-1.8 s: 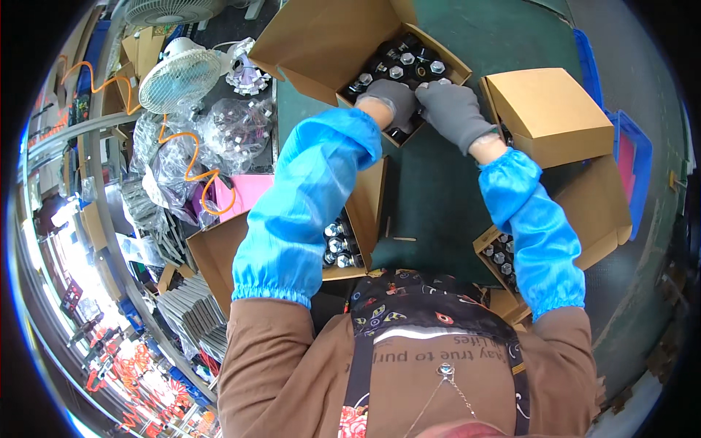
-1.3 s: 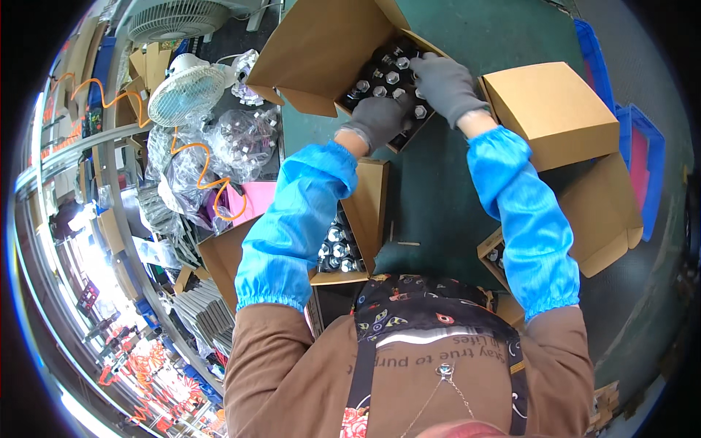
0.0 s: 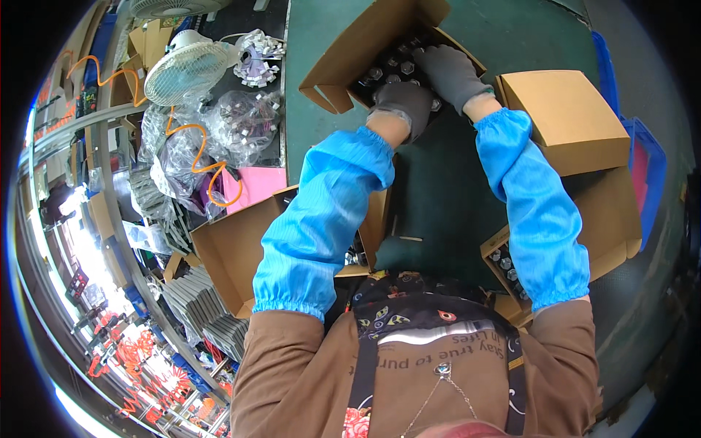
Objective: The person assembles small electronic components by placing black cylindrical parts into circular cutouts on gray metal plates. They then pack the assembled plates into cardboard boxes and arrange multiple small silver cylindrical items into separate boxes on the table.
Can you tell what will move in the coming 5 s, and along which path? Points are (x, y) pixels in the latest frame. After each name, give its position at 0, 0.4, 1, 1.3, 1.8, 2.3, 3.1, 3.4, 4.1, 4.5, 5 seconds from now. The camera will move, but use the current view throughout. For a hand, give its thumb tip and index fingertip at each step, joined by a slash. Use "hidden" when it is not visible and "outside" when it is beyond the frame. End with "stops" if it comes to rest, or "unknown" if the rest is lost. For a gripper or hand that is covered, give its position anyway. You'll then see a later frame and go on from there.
left hand: (415, 110)/(420, 104) (409, 112)/(417, 99) (412, 129)/(398, 118) (419, 123)/(401, 118) (425, 122)/(406, 121) (414, 119)/(408, 116) (382, 85)/(383, 76) (383, 100)/(383, 89) (396, 110)/(388, 103) (394, 121)/(393, 99) (400, 103)/(401, 93)
right hand: (430, 70)/(421, 55) (434, 46)/(427, 39) (430, 47)/(422, 39) (456, 43)/(444, 21) (442, 50)/(451, 36) (430, 43)/(428, 38) (435, 48)/(433, 46) (423, 44)/(427, 44) (405, 85)/(410, 86) (413, 88)/(402, 82) (425, 88)/(424, 75)

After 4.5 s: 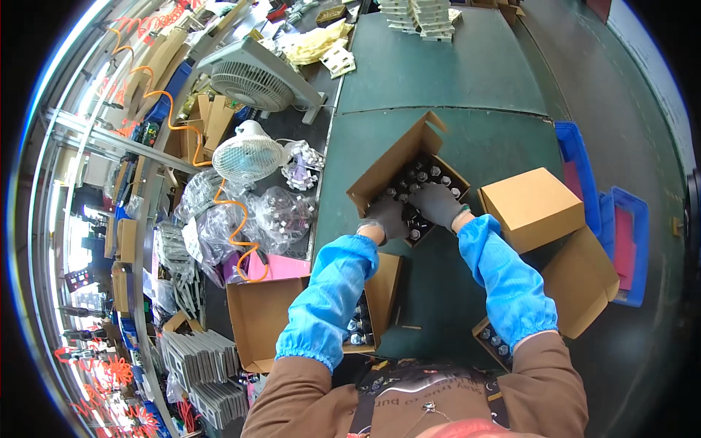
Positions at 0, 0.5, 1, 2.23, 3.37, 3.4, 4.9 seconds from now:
left hand: (403, 230)/(402, 212) (408, 215)/(409, 208) (416, 213)/(420, 202) (412, 213)/(413, 205) (386, 198)/(383, 197) (386, 197)/(383, 196) (418, 184)/(415, 185)
right hand: (418, 203)/(410, 199) (427, 203)/(426, 192) (431, 193)/(433, 180) (431, 206)/(429, 196) (422, 163)/(417, 161) (418, 163)/(413, 161) (424, 163)/(424, 159)

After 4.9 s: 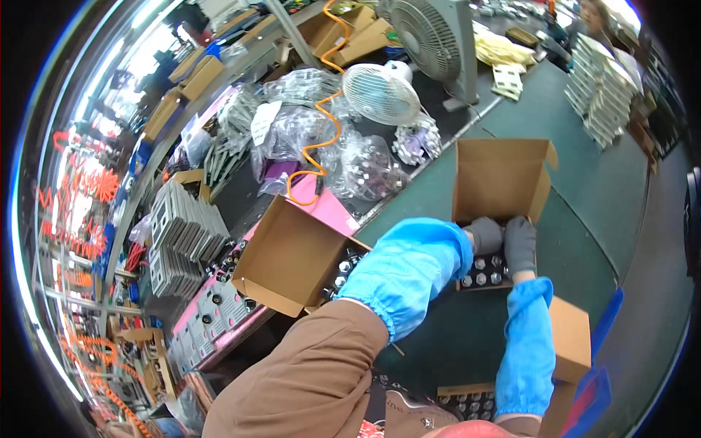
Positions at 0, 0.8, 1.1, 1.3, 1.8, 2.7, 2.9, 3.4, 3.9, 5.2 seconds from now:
cardboard box of chrome lug nuts: (495, 235) (494, 243) (502, 248) (503, 246) (505, 248) (490, 241) (503, 234) stops
cardboard box of chrome lug nuts: (567, 339) (567, 339) (567, 339) (567, 339) (567, 339) (567, 339) (567, 339) (567, 339) (560, 343) (536, 284)
left hand: (495, 241)/(490, 239) (502, 232)/(503, 224) (506, 238)/(506, 229) (505, 232)/(505, 227) (495, 227)/(495, 226) (455, 223)/(455, 196) (464, 233)/(471, 209) (482, 198)/(492, 183) (542, 326)/(570, 293) (556, 228)/(547, 204)
right hand: (510, 227)/(511, 223) (538, 234)/(541, 223) (502, 276)/(509, 265) (484, 278)/(491, 268) (481, 279)/(488, 271) (476, 293)/(484, 278) (485, 285)/(484, 284) (444, 270)/(446, 262) (464, 408)/(475, 401) outside

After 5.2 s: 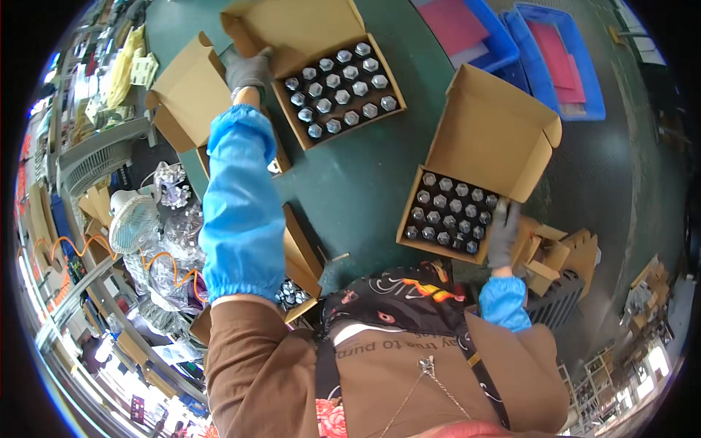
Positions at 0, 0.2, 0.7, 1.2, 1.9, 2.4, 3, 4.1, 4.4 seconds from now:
cardboard box of chrome lug nuts: (283, 296) (283, 296) (283, 296) (269, 288) (307, 268) (373, 219) (331, 230) stops
left hand: (267, 47)/(243, 53) (243, 52)/(197, 50) (219, 341)/(213, 333) (288, 310)/(288, 302) (315, 300)/(313, 294) (340, 216)/(342, 210) (300, 236)/(301, 223) (313, 236)/(313, 231) (307, 245)/(308, 239)
right hand: (503, 205)/(511, 195) (505, 189)/(506, 183) (505, 196)/(515, 179) (294, 275)/(294, 248) (355, 263)/(352, 242) (405, 263)/(418, 234) (365, 255)/(371, 233) (371, 213)/(372, 209) (374, 219)/(372, 214)

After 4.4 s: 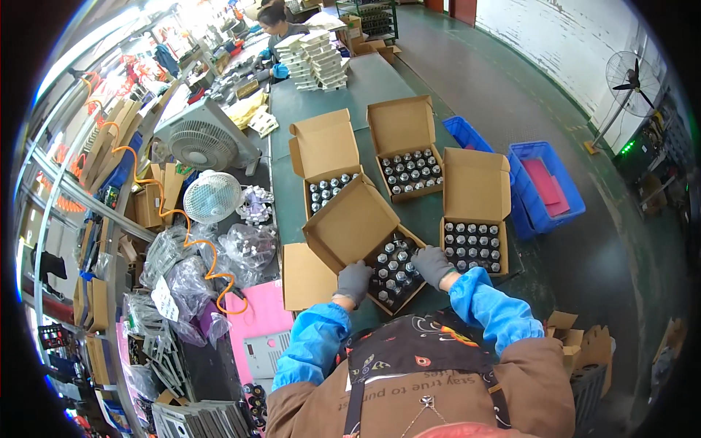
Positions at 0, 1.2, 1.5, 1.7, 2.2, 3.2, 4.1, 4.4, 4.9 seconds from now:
chrome and black lug nut: hidden hidden hidden hidden hidden hidden (394, 231) (375, 222) (380, 234)
left hand: (366, 275)/(367, 273) (377, 268)/(380, 262) (376, 266)/(377, 257) (380, 271)/(375, 259) (374, 271)/(373, 267) (405, 239)/(404, 240) (394, 236)/(397, 225) (382, 230)/(379, 216) (378, 231)/(379, 230)
right hand: (423, 263)/(421, 261) (424, 263)/(424, 261) (424, 265)/(423, 264) (430, 262)/(429, 262) (415, 261)/(414, 260) (426, 256)/(426, 258) (409, 246)/(406, 244) (407, 250)/(406, 249) (407, 243)/(403, 231)

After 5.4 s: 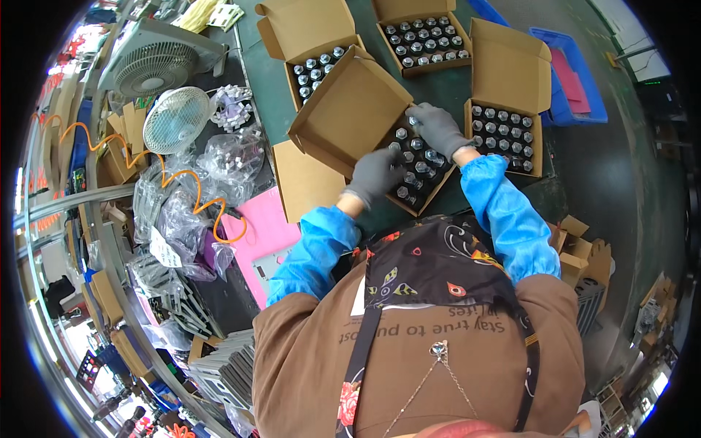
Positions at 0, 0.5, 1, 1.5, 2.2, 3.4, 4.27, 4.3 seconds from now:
left hand: (404, 173)/(403, 162) (402, 182)/(405, 176) (389, 185)/(397, 171) (390, 180)/(386, 174) (398, 183)/(397, 181) (416, 198)/(416, 194) (418, 190)/(417, 190) (417, 188)/(417, 187)
right hand: (417, 123)/(410, 115) (416, 119)/(413, 117) (439, 159)/(437, 154) (447, 163)/(437, 155) (433, 158)/(428, 154) (430, 176)/(425, 172) stops

